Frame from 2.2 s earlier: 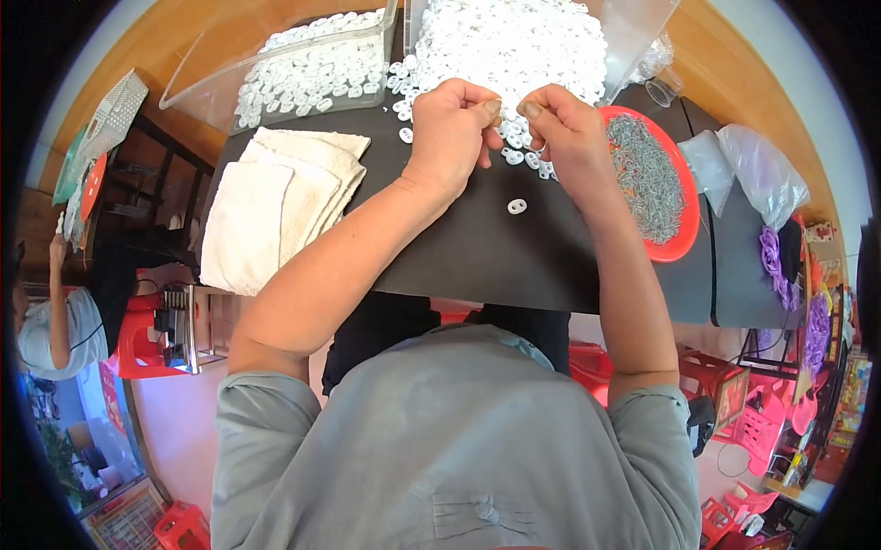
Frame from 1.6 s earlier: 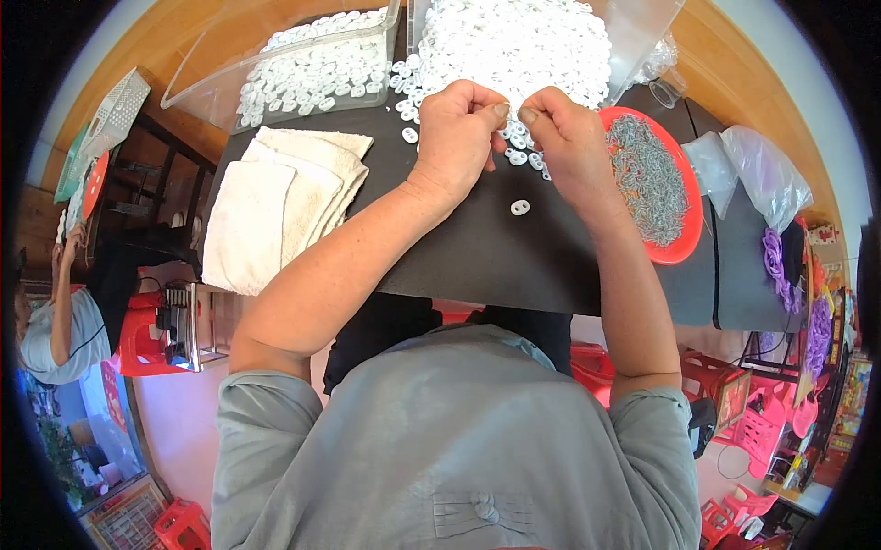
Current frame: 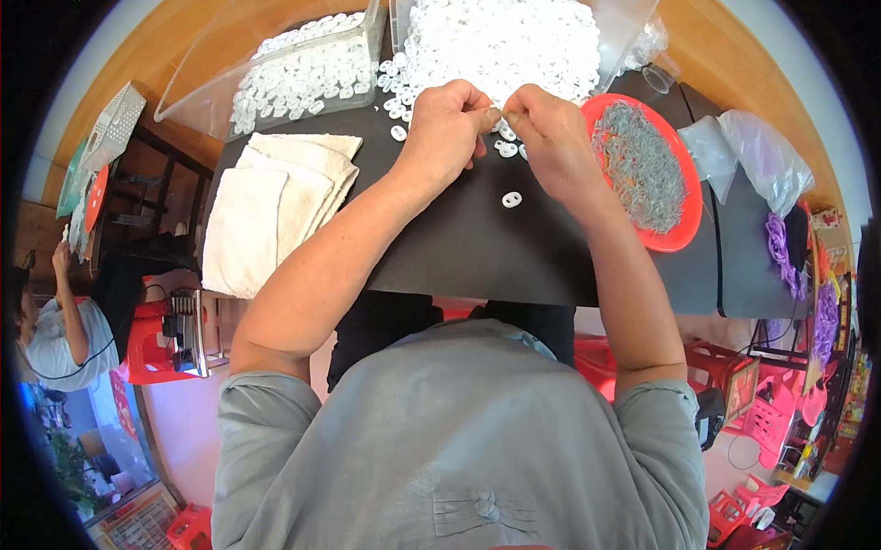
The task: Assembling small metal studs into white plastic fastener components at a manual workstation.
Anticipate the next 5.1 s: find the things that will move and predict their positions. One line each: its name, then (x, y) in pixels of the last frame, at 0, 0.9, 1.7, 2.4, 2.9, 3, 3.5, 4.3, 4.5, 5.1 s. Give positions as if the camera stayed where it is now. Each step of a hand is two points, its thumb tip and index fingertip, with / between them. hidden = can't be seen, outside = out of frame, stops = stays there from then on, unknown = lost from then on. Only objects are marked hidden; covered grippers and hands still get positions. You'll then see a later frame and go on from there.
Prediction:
white oval plastic fastener: (511, 199) (511, 199) (511, 199) (511, 199) (491, 188) (492, 190) (489, 157) (480, 79) (519, 71) (507, 76)
small metal pin: (501, 113) hidden hidden hidden hidden hidden hidden hidden hidden (494, 90)
left hand: (497, 113)/(492, 121) (484, 89)/(486, 104) (490, 101)/(488, 113) (480, 92)/(481, 103) (483, 94)/(484, 104) (481, 92)/(483, 101) (460, 80)/(468, 83) (460, 78)/(467, 85) (474, 83)/(479, 89) (483, 86)/(485, 93)
right hand: (513, 113)/(518, 114) (519, 183)/(523, 172) (600, 134)/(610, 133) (519, 165)/(517, 152) (509, 183)/(514, 174) (513, 185)/(514, 177) (471, 140)/(454, 131) (507, 89)/(499, 92) (530, 77)/(521, 82) (521, 81)/(513, 76)

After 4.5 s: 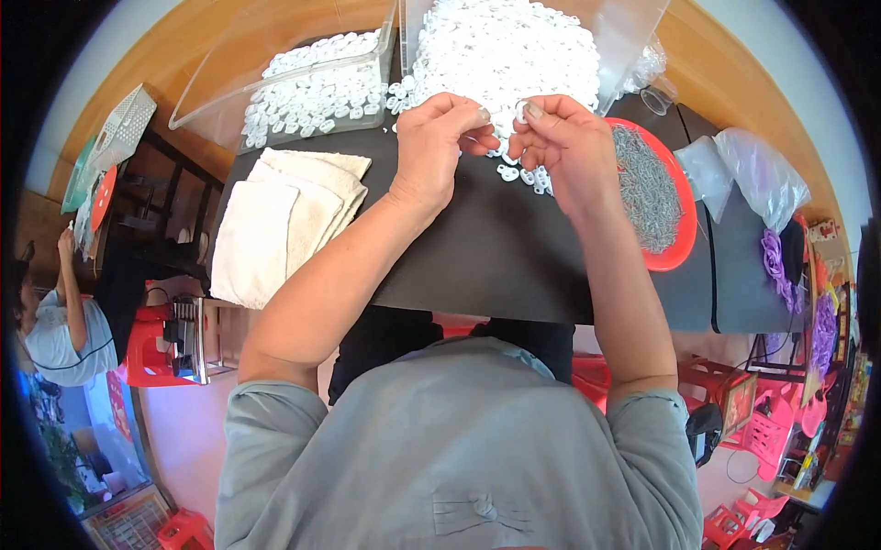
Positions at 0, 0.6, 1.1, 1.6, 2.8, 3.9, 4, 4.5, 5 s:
white oval plastic fastener: (522, 111) (514, 115) (498, 120) (513, 112) (517, 146) (508, 134) (508, 117) stops
left hand: (479, 111)/(484, 117) (488, 114)/(489, 121) (490, 119)/(492, 128) (502, 118)/(505, 115) (520, 161)/(507, 140) (517, 149)/(504, 128) (515, 138)/(501, 119) (499, 119)/(499, 127) (494, 124)/(494, 135)
right hand: (533, 107)/(524, 111) (523, 110)/(517, 105) (510, 115)/(506, 106) (528, 105)/(519, 115) (518, 133)/(517, 160) (520, 123)/(514, 145) (520, 115)/(515, 139) (521, 114)/(513, 122) (513, 116)/(511, 120)

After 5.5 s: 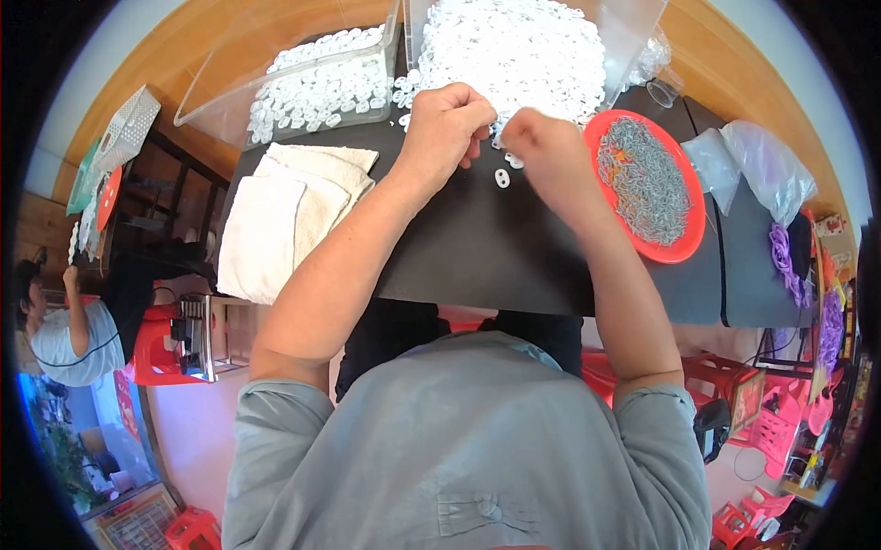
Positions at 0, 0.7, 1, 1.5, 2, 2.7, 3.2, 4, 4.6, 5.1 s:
white oval plastic fastener: (502, 179) (502, 179) (502, 179) (502, 179) (502, 179) (505, 178) (495, 186) hidden hidden (550, 99)
small metal pin: hidden (508, 118) (507, 117) (502, 124) (499, 134) hidden hidden hidden hidden hidden
left hand: (492, 110)/(491, 123) (500, 114)/(500, 127) (503, 120)/(499, 130) (496, 122)/(492, 130) (493, 124)/(487, 134) (481, 98)/(481, 106) (474, 94)/(476, 100) (464, 61)/(475, 64) (474, 83)/(484, 88) (513, 96)/(518, 106)
right hand: (506, 144)/(513, 143) (526, 122)/(522, 120) (518, 122)/(521, 120) (512, 125)/(515, 125) (508, 126)/(510, 126) (515, 180)/(526, 170) (507, 184)/(503, 173) (465, 121)/(475, 112) (475, 131)/(480, 131) (558, 92)/(545, 91)

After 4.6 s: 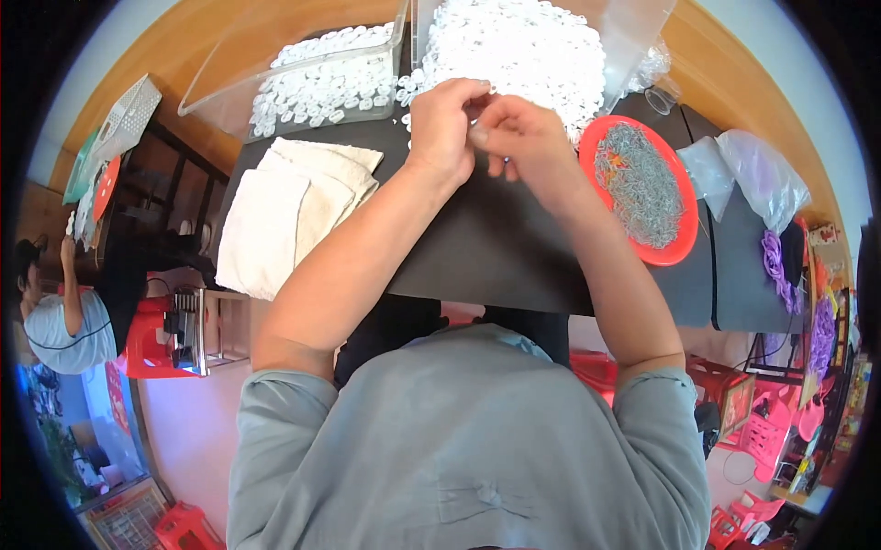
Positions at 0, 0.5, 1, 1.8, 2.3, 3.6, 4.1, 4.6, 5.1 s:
left hand: (479, 85)/(488, 91) (517, 100)/(521, 109) (518, 103)/(521, 112) (521, 105)/(524, 113) (522, 106)/(525, 114) (516, 111)/(515, 121) (522, 110)/(523, 118) (535, 111)/(532, 111) (533, 117)/(530, 97)
right hand: (478, 132)/(483, 132) (561, 97)/(548, 96) (559, 109)/(550, 91) (553, 109)/(544, 91) (557, 108)/(548, 89) (554, 108)/(542, 94) (548, 111)/(539, 98) (560, 100)/(546, 105) (551, 103)/(540, 110)

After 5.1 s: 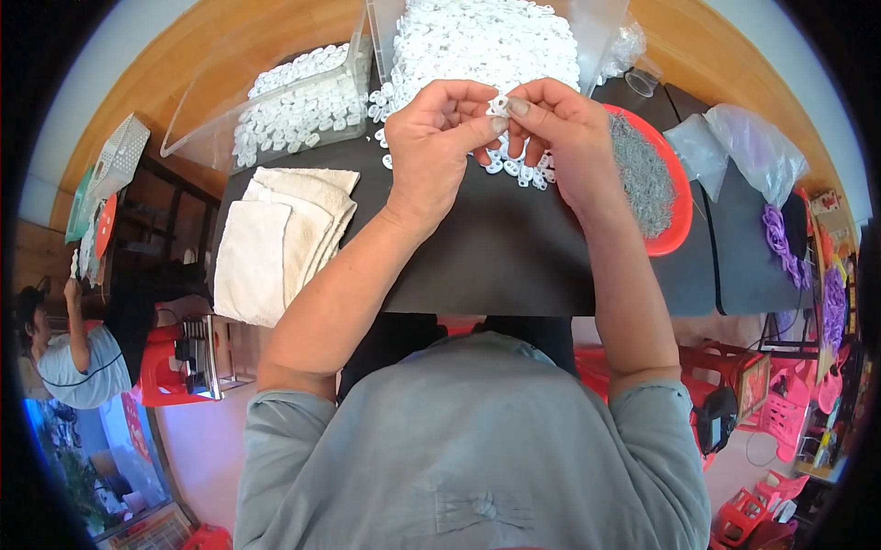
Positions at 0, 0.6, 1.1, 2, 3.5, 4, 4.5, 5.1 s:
white oval plastic fastener: (498, 106) (506, 117) (508, 119) (455, 81) hidden hidden hidden hidden
left hand: (498, 119)/(493, 99) (517, 133)/(509, 104) (521, 141)/(513, 108) (477, 87)/(457, 77) unknown
right hand: (515, 102)/(507, 111) (521, 107)/(514, 119) (522, 106)/(516, 130) (516, 101)/(501, 124) (613, 177)/(617, 172) (602, 173)/(603, 166) (597, 168)/(598, 161) (603, 164)/(594, 154)

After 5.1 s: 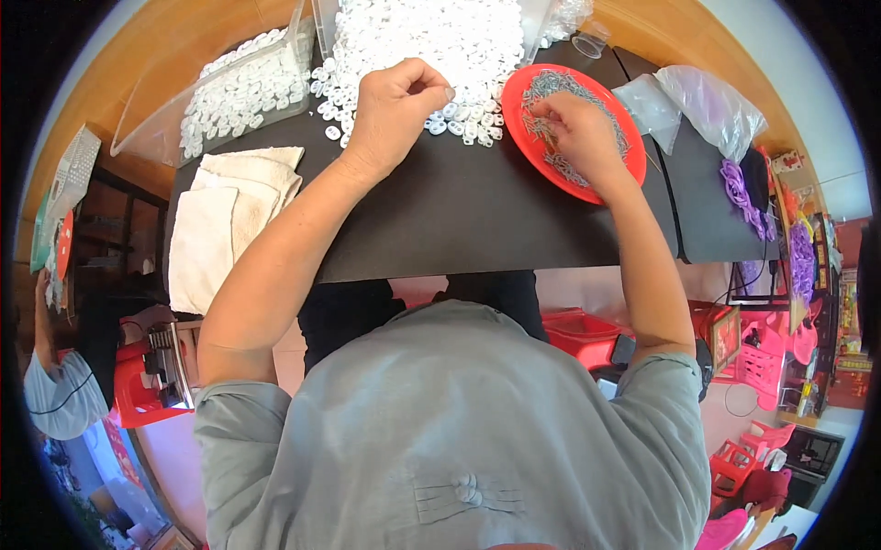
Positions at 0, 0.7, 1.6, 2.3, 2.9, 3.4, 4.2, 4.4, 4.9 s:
white oval plastic fastener: hidden hidden hidden (460, 134) (451, 130) (419, 73) (439, 84) stops
small metal pin: hidden (461, 76) (456, 67) hidden hidden (438, 76) stops
left hand: (448, 93)/(443, 96) (449, 81)/(463, 97) (438, 89)/(441, 94) (444, 126)/(463, 120) (451, 126)/(442, 119) (414, 69)/(413, 62) (444, 84)/(444, 83) (437, 86)/(440, 91) (428, 82)/(432, 91)
right hand: (550, 119)/(540, 110) (466, 69)/(465, 49) (468, 67)/(467, 63) (479, 47)/(481, 48) (466, 52)/(470, 52) (448, 76)/(449, 77) (444, 72)/(444, 68) (446, 71)/(443, 68) (450, 72)/(451, 80)

